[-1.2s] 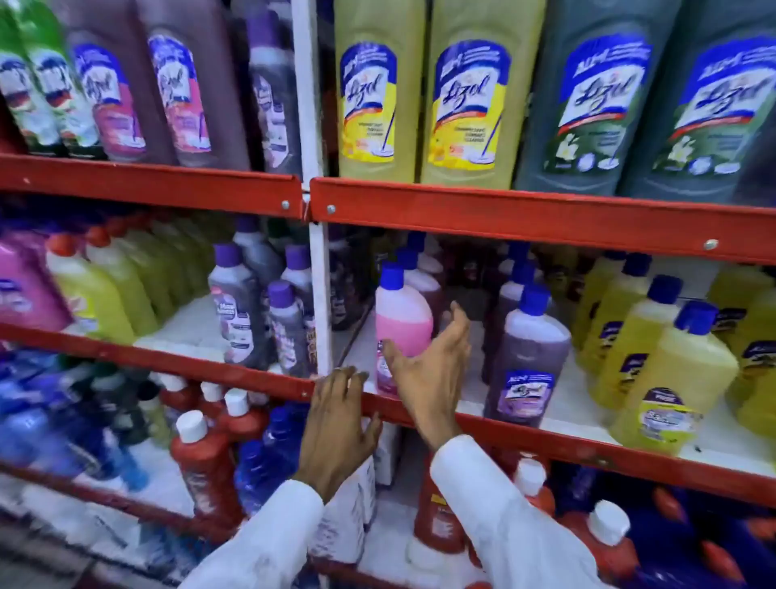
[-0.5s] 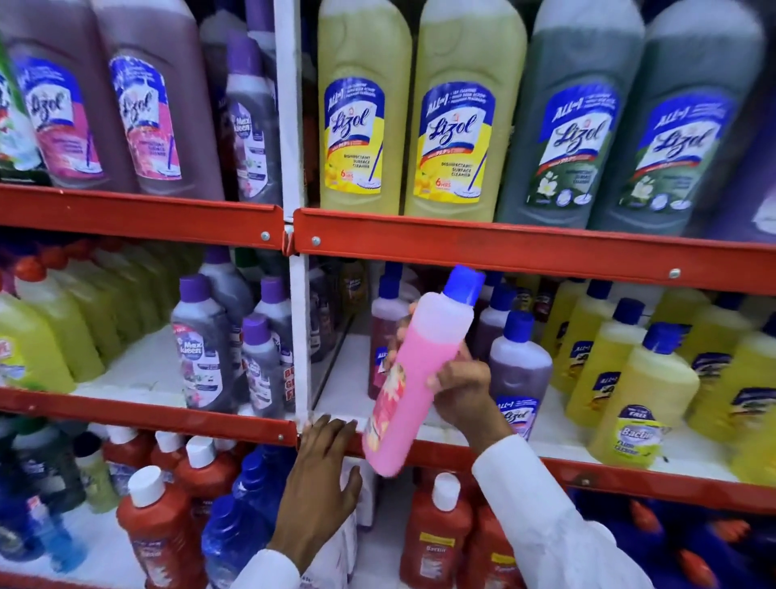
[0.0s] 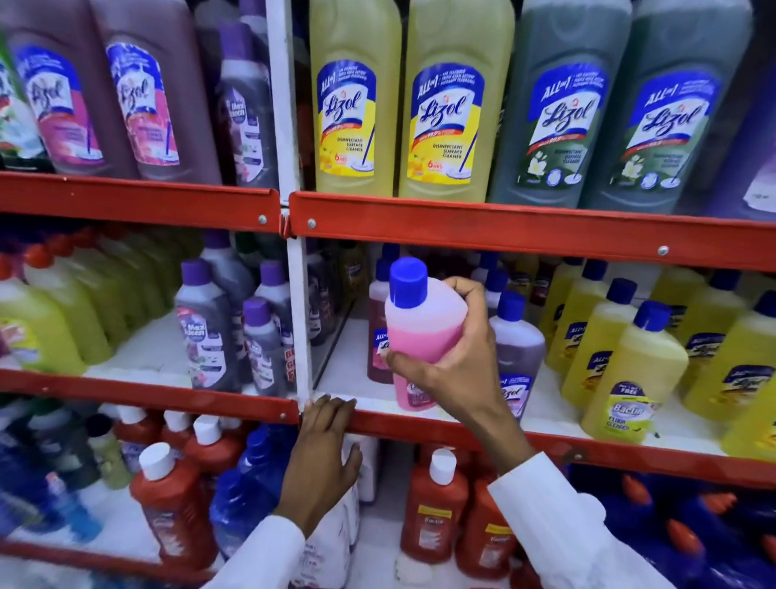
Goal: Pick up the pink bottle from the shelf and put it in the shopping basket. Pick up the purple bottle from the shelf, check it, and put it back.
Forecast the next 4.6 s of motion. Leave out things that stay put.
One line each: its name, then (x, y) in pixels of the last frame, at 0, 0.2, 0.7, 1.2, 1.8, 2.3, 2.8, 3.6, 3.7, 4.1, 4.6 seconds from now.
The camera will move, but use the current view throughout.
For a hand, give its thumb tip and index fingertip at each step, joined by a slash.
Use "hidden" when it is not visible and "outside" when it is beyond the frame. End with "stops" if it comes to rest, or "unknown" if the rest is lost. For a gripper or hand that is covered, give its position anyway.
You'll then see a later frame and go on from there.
pink bottle with blue cap: (423, 334) (439, 345) (525, 507) outside outside outside stops
purple Lizol bottle: (513, 358) (513, 358) (513, 358) (513, 358) (513, 358) (513, 358) (516, 357) (545, 352) (531, 350) (505, 357) (502, 366)
left hand: (357, 446)/(354, 401) (358, 447)/(352, 400) (542, 570)/(517, 505) outside outside (485, 461)/(480, 414) (443, 471)/(447, 413) (434, 465)/(454, 407) (433, 463)/(454, 405) (434, 457)/(455, 406) (457, 467)/(458, 417)
right hand: (386, 353)/(439, 288) (399, 362)/(458, 303) (511, 534)/(540, 470) outside outside (541, 412)/(574, 382) (488, 363)/(529, 337) (515, 353)/(567, 322) (495, 349)/(557, 321) (472, 351)/(531, 335) (491, 366)/(550, 343)

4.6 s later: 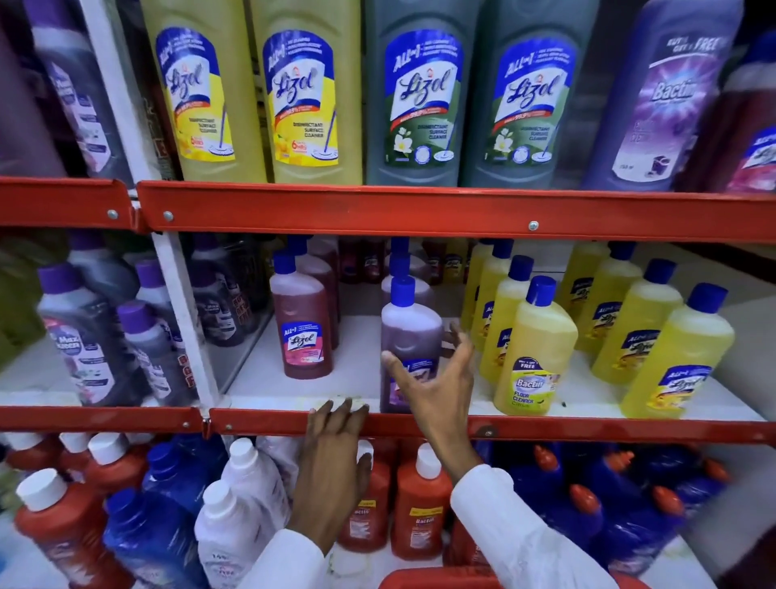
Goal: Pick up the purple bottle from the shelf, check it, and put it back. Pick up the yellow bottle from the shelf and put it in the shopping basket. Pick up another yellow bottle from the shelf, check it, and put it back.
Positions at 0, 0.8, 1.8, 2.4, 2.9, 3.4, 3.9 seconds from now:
yellow Bactin bottle: (535, 351) (568, 344) outside outside outside hidden hidden
yellow Lizol bottle: (679, 355) (679, 355) (679, 355) (679, 355) (679, 355) (667, 351) (739, 360)
left hand: (366, 457)/(368, 407) (491, 450)/(481, 404) outside outside (599, 459)/(598, 421) (564, 449)/(556, 409) (557, 455)/(558, 412)
right hand: (387, 353)/(450, 325) (538, 345)/(562, 322) outside outside (648, 445)/(644, 429) (637, 355)/(697, 335) (757, 383)/(703, 318)

